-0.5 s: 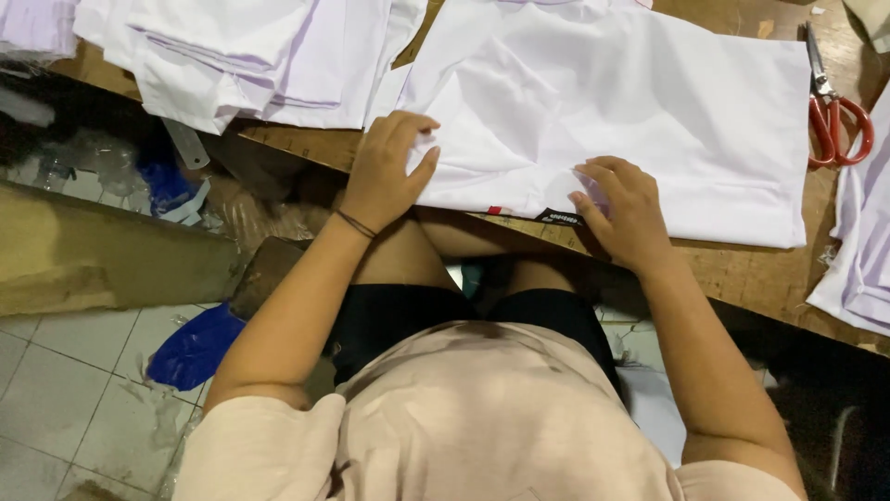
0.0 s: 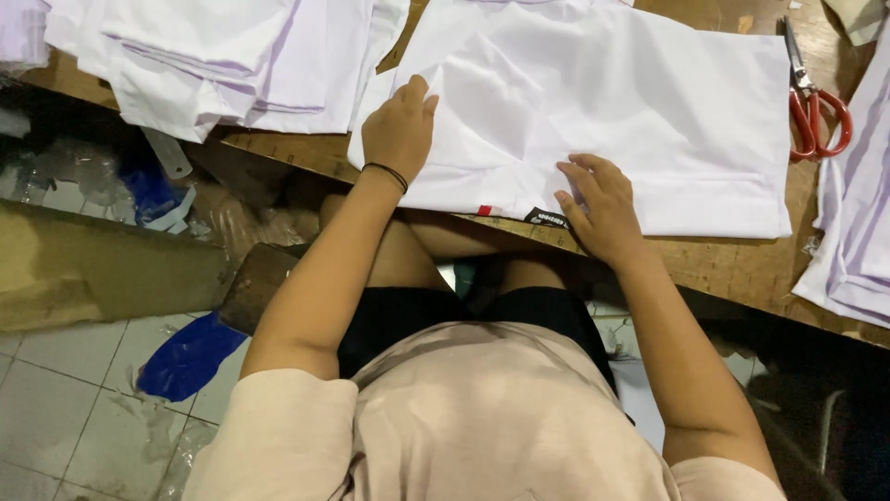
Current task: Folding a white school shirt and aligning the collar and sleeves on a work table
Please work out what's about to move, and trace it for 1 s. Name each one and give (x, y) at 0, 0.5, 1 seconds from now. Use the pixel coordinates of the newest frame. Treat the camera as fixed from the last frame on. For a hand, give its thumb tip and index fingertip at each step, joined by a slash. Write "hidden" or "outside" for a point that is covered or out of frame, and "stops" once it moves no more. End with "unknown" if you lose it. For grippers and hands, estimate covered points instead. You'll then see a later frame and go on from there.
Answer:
left hand: (430, 100)/(418, 102) (429, 101)/(421, 100) (423, 107)/(418, 81)
right hand: (562, 193)/(560, 167) (570, 188)/(568, 169) (518, 125)/(535, 121)

